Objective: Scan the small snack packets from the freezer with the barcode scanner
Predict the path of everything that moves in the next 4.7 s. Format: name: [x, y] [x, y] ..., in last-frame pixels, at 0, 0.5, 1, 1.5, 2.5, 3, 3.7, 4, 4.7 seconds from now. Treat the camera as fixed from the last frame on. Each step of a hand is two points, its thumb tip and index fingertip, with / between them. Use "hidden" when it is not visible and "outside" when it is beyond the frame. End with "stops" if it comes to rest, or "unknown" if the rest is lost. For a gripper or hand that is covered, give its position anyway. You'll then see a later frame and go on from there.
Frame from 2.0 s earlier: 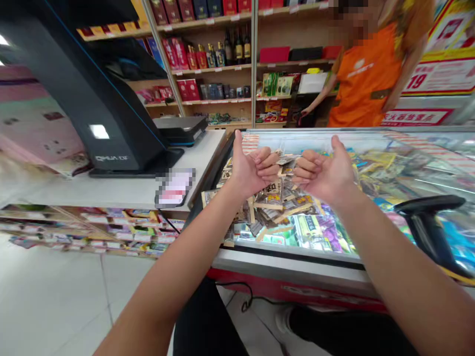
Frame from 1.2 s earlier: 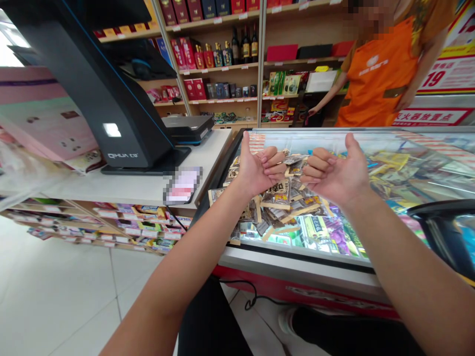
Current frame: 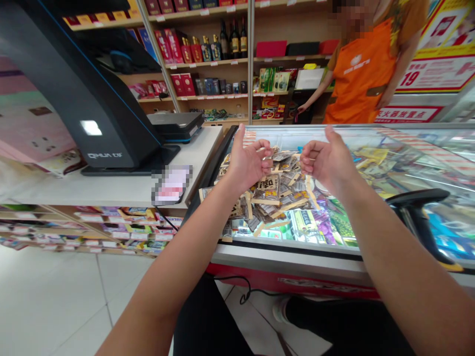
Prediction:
black and yellow barcode scanner: [420, 220] [405, 208] [318, 101] [265, 131] [297, 165] [298, 167] [288, 140] [291, 144] [289, 140]
small brown and tan snack packet: hidden hidden hidden [276, 156] [332, 146] [329, 144] hidden hidden hidden
small brown and tan snack packet: hidden hidden hidden hidden hidden hidden [288, 159] [284, 160] [308, 143]
left hand: [245, 121]/[263, 146] [288, 140]/[284, 150] [308, 114]/[307, 122] [260, 126]/[267, 132] [300, 162]/[287, 184] [298, 161]/[286, 186] [276, 125]/[284, 144] [284, 126]/[290, 147] [274, 125]/[283, 146]
right hand: [319, 124]/[309, 154] [383, 215]/[412, 197] [315, 117]/[297, 110] [281, 154]/[289, 151] [325, 148]/[330, 143] [329, 148]/[332, 138] [299, 150]/[302, 159] [286, 158]/[295, 164] [313, 146]/[323, 148]

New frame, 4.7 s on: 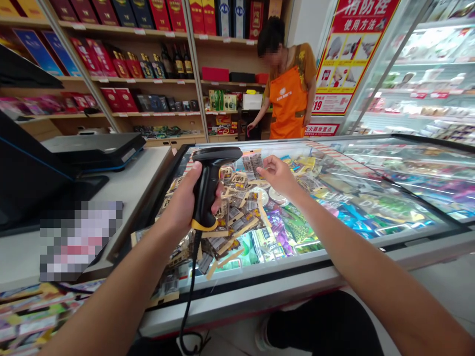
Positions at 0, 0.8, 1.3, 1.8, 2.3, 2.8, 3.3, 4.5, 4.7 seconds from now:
black and yellow barcode scanner: [209, 184] [211, 186] [216, 188] [232, 199] [232, 196] [223, 191] [222, 190] [239, 208] [243, 210]
small brown and tan snack packet: [253, 165] [305, 176] hidden hidden hidden hidden hidden hidden hidden
small brown and tan snack packet: hidden hidden [243, 178] [283, 172] [279, 176] [302, 171] hidden hidden hidden
small brown and tan snack packet: hidden hidden hidden hidden hidden hidden [246, 187] [292, 175] [292, 174]
left hand: [205, 159]/[223, 177] [207, 161]/[228, 176] [215, 164]/[229, 184] [230, 180]/[251, 195] [231, 179]/[243, 199] [219, 168]/[239, 183] [215, 165]/[236, 184] [241, 189]/[258, 208] [246, 191]/[260, 210]
right hand: [256, 168]/[265, 168] [301, 166]/[310, 166] [243, 177]/[251, 171] [276, 157]/[273, 159] [269, 164]/[267, 169] [294, 164]/[303, 168] [247, 180]/[253, 179] [285, 159]/[293, 163] [288, 157]/[294, 161]

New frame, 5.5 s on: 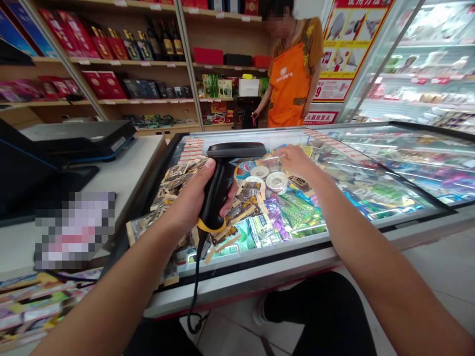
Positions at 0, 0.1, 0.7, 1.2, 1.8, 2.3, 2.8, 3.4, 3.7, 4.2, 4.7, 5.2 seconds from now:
black and yellow barcode scanner: [221, 181] [219, 179] [210, 174] [210, 177] [210, 175] [208, 174] [223, 183] [229, 186] [227, 184] [223, 180] [223, 181] [219, 178]
small brown and tan snack packet: hidden hidden [264, 155] [263, 153] [305, 165] hidden hidden hidden hidden hidden hidden hidden
small brown and tan snack packet: hidden hidden hidden hidden hidden [238, 190] [268, 164] [272, 169] [276, 169] [286, 162] [297, 167] hidden
left hand: [222, 157]/[236, 181] [218, 154]/[235, 178] [200, 145]/[223, 167] [199, 158]/[220, 168] [200, 149]/[223, 166] [198, 148]/[222, 166] [228, 164]/[232, 196] [235, 170]/[233, 199] [232, 166]/[234, 200] [225, 161]/[232, 191] [225, 163]/[232, 194] [218, 158]/[231, 182]
right hand: [280, 160]/[272, 159] [259, 175]/[256, 175] [261, 166]/[264, 159] [260, 165]/[266, 160] [304, 159]/[313, 160] [229, 184]/[241, 189] [268, 148]/[265, 156] [266, 153]/[266, 164] [271, 152]/[268, 159] [273, 168]/[283, 152] [283, 171]/[292, 153] [227, 197]/[232, 194]

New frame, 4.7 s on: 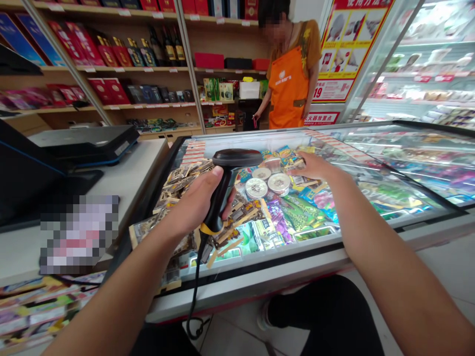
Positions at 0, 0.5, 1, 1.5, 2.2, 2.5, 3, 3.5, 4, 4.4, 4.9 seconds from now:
small brown and tan snack packet: hidden [234, 204] [234, 200] [264, 182] [276, 172] [310, 152] [302, 163] [302, 163] [302, 163] hidden hidden
small brown and tan snack packet: hidden hidden hidden [266, 200] [266, 200] [266, 200] [266, 200] [261, 186] [260, 183] [275, 165] hidden
left hand: [226, 166]/[233, 197] [219, 161]/[233, 185] [216, 157]/[230, 183] [230, 169]/[229, 198] [234, 175]/[229, 196] [224, 163]/[227, 190] [225, 164]/[227, 194] [232, 169]/[232, 194] [223, 164]/[235, 186] [222, 162]/[230, 183] [223, 159]/[230, 184]
right hand: [285, 173]/[294, 154] [229, 199]/[234, 196] [241, 186]/[242, 189] [258, 158]/[258, 166] [266, 149]/[265, 158] [317, 135]/[313, 143] [269, 176]/[266, 172] [257, 199]/[251, 170] [256, 196]/[252, 169] [274, 175]/[270, 155] [257, 201]/[250, 184]

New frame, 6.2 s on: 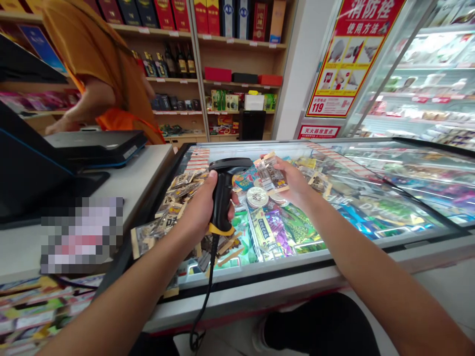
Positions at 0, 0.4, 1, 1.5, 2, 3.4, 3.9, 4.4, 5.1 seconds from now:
black and yellow barcode scanner: [223, 191] [221, 190] [208, 180] [211, 181] [229, 197] [204, 179] [207, 180] [210, 183] [239, 208]
small brown and tan snack packet: [271, 175] [282, 168] hidden hidden hidden hidden hidden hidden hidden
small brown and tan snack packet: hidden hidden [231, 200] [246, 204] [276, 191] [300, 180] [300, 180] [300, 180] hidden
small brown and tan snack packet: hidden hidden hidden hidden hidden [231, 205] [231, 201] [266, 188] [290, 184]
left hand: [219, 166]/[235, 190] [216, 164]/[233, 186] [197, 153]/[222, 172] [200, 155]/[224, 174] [230, 173]/[236, 202] [192, 151]/[218, 170] [195, 152]/[220, 172] [203, 156]/[222, 176] [247, 187]/[257, 209]
right hand: [272, 167]/[261, 158] [275, 173]/[270, 159] [225, 205]/[226, 194] [248, 192]/[251, 185] [264, 176]/[265, 171] [226, 214]/[219, 202] [238, 197]/[236, 198] [260, 167]/[264, 169] [282, 163]/[275, 165]

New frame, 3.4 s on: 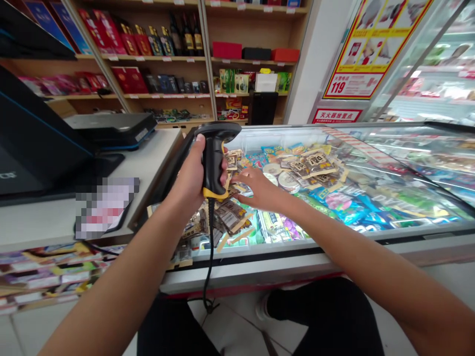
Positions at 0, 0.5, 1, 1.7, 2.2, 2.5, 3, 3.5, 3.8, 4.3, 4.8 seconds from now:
black and yellow barcode scanner: [214, 158] [216, 160] [220, 163] [249, 188] [248, 190] [242, 181] [229, 169] [222, 163] [229, 170] [238, 179] [231, 172]
small brown and tan snack packet: [240, 187] [240, 184] [277, 170] [303, 167] [302, 166] [309, 143] [310, 152] [311, 162] [311, 162] hidden hidden
small brown and tan snack packet: hidden hidden [251, 196] [251, 196] [251, 196] [251, 196] [251, 196] [265, 171] [273, 157] [278, 152] [313, 152]
left hand: [201, 128]/[228, 149] [205, 130]/[229, 152] [213, 134]/[232, 157] [258, 166]/[268, 190] [253, 168]/[264, 193] [245, 156]/[259, 181] [228, 141]/[246, 163] [217, 136]/[238, 157] [223, 146]/[240, 164] [238, 153]/[251, 178] [230, 148]/[246, 166]
right hand: [234, 196]/[228, 185] [247, 180]/[245, 181] [271, 149]/[275, 151] [295, 145]/[287, 147] [293, 142]/[288, 149] [294, 135]/[298, 143] [288, 146]/[287, 138] [249, 174]/[248, 177] [278, 140]/[265, 153] [281, 139]/[273, 148] [303, 155]/[308, 148]

